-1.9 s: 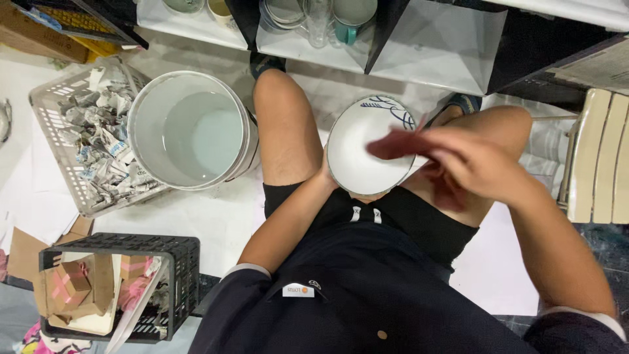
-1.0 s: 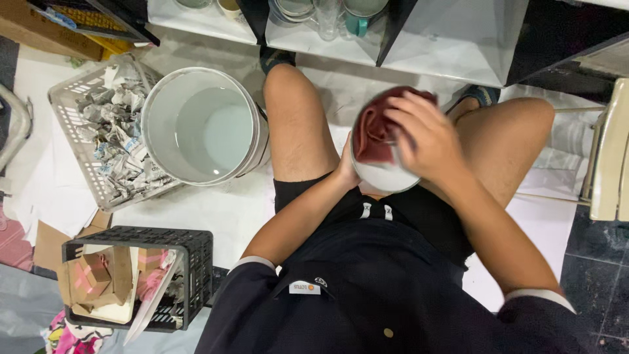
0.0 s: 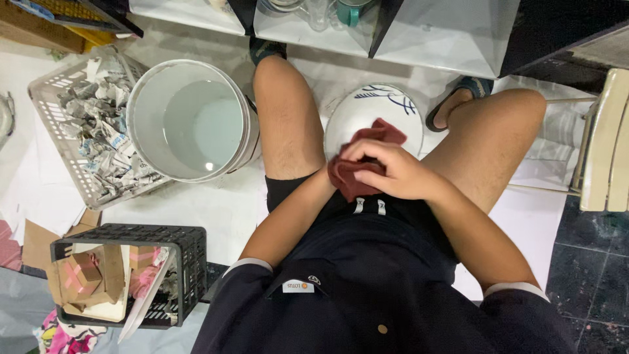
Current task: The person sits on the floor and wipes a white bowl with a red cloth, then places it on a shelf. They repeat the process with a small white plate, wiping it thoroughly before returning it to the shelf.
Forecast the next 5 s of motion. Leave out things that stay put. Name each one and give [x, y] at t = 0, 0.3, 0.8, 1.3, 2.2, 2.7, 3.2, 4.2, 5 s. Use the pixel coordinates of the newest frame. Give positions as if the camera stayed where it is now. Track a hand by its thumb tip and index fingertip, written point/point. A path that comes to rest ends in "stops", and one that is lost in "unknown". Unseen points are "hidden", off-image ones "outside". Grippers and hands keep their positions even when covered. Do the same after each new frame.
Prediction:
large white bowl with blue pattern: [374, 128] [377, 138] [372, 127] [381, 151] [386, 154] [385, 159] [384, 140] [376, 127] [379, 128]
dark red cloth: [362, 162] [402, 122] [356, 157] [398, 124] [392, 127] [399, 167] [364, 140] hidden [388, 149]
left hand: [359, 123]/[384, 126] [349, 120]/[374, 118] [355, 120]/[380, 116] [357, 117]/[380, 116] [366, 125]/[388, 125] [368, 128]/[389, 128] [365, 127]/[382, 124] [349, 127]/[365, 125] [362, 122]/[384, 122]
right hand: [360, 176]/[354, 164] [392, 150]/[390, 137] [355, 162]/[349, 156] [378, 143]/[383, 118] [382, 140]/[380, 122] [393, 174]/[388, 162] [362, 142]/[359, 122] unknown

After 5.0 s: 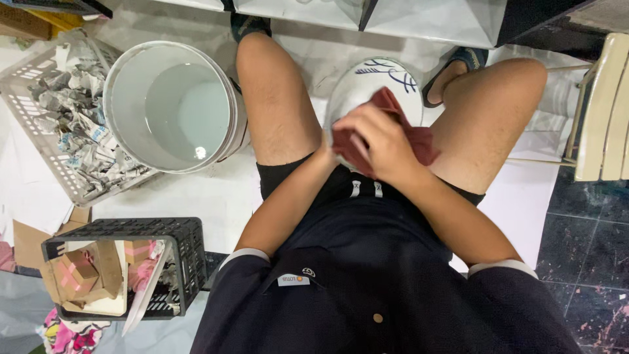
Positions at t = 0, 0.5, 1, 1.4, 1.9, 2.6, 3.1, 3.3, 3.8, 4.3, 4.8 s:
large white bowl with blue pattern: [374, 106] [380, 112] [398, 58] [450, 3] outside outside stops
dark red cloth: [385, 133] [384, 69] [427, 128] [416, 64] [415, 41] [412, 68] [429, 99] [478, 141] [525, 138] [425, 93] [392, 86]
left hand: [357, 101]/[380, 99] [343, 92]/[366, 86] [349, 47]/[366, 47] [379, 58]/[383, 54] [377, 58]/[383, 58] [407, 78]/[406, 63] [429, 46]/[426, 48] [528, 100]/[530, 95] [486, 96]/[482, 90] [335, 24]/[342, 42] outside/[239, 5]
right hand: [352, 134]/[342, 121] [406, 60]/[401, 49] [414, 76]/[401, 75] [443, 20]/[428, 25] outside/[444, 9] [426, 84]/[424, 65] [456, 110]/[439, 93] [457, 158]/[445, 138] [482, 129]/[484, 111] [416, 134]/[400, 122] [387, 133]/[369, 109]

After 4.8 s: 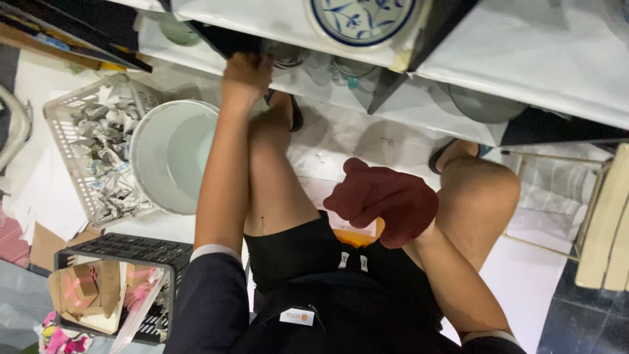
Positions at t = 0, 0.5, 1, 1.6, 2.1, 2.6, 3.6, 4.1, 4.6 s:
dark red cloth: [383, 202] [350, 187] [354, 190] [388, 179] [414, 186] [420, 190] [392, 200] [389, 202] [394, 194]
small white dish: [284, 53] [293, 57] [285, 50] [379, 156] [406, 161] [399, 169] [382, 164] hidden hidden
left hand: [269, 59]/[266, 72] [281, 58]/[285, 71] [269, 62]/[276, 71] [362, 170]/[366, 174] [402, 196]/[390, 174] [409, 217]/[399, 159] [380, 178]/[389, 164] [386, 184]/[393, 168] [384, 175]/[378, 158]
right hand: [373, 243]/[359, 220] [351, 235]/[333, 212] [354, 233]/[336, 215] [376, 171]/[373, 157] [415, 167]/[412, 159] [424, 154]/[413, 144] [395, 202]/[397, 195] [393, 210]/[393, 200] [398, 210]/[394, 212]

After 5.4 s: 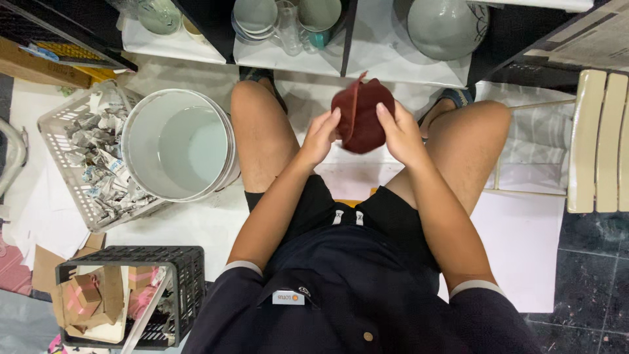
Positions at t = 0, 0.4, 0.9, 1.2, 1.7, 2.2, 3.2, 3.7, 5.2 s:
dark red cloth: [362, 115] [371, 102] [374, 110] [370, 130] [352, 111] [359, 132] [355, 132] [359, 133] [358, 114]
left hand: [335, 112]/[347, 119] [345, 118]/[340, 111] [352, 119]/[348, 114] [349, 119]/[343, 106] [335, 112]/[335, 107] [345, 123]/[345, 117] [337, 113]/[338, 108] [349, 124]/[343, 114] [344, 119]/[343, 108]
right hand: [377, 109]/[371, 102] [387, 102]/[386, 96] [391, 101]/[388, 93] [379, 109]/[378, 107] [362, 125]/[374, 96] [365, 118]/[374, 115] [364, 118]/[363, 113] [361, 127]/[365, 113] [367, 117]/[372, 101]

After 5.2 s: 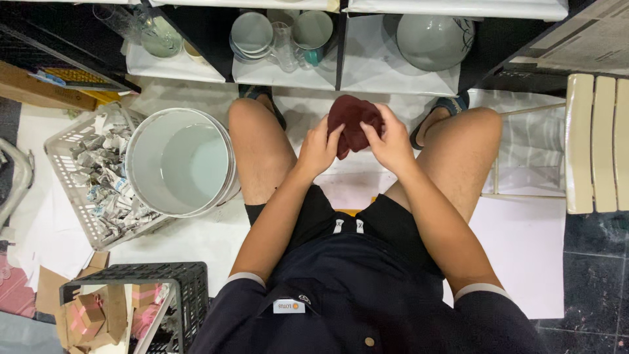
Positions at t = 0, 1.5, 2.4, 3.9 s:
dark red cloth: [354, 123] [342, 126] [357, 137] [351, 128]
right hand: [363, 125]/[367, 110] [360, 128]/[361, 112] [368, 119]/[371, 124] [364, 128]/[369, 121]

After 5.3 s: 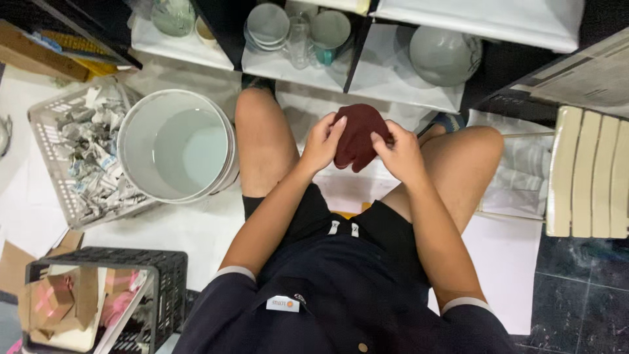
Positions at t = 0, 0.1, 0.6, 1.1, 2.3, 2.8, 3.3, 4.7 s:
left hand: [345, 122]/[348, 121] [345, 126]/[347, 116] [345, 123]/[344, 130] [353, 140]/[347, 124] [351, 135]/[347, 130] [350, 132]/[346, 131] [357, 152]/[351, 141] [348, 132]/[343, 113]
right hand: [374, 134]/[375, 130] [372, 136]/[373, 129] [370, 136]/[367, 139] [368, 139]/[380, 137] [370, 140]/[377, 143] [372, 141]/[373, 132] [374, 156]/[381, 147] [373, 129]/[375, 120]

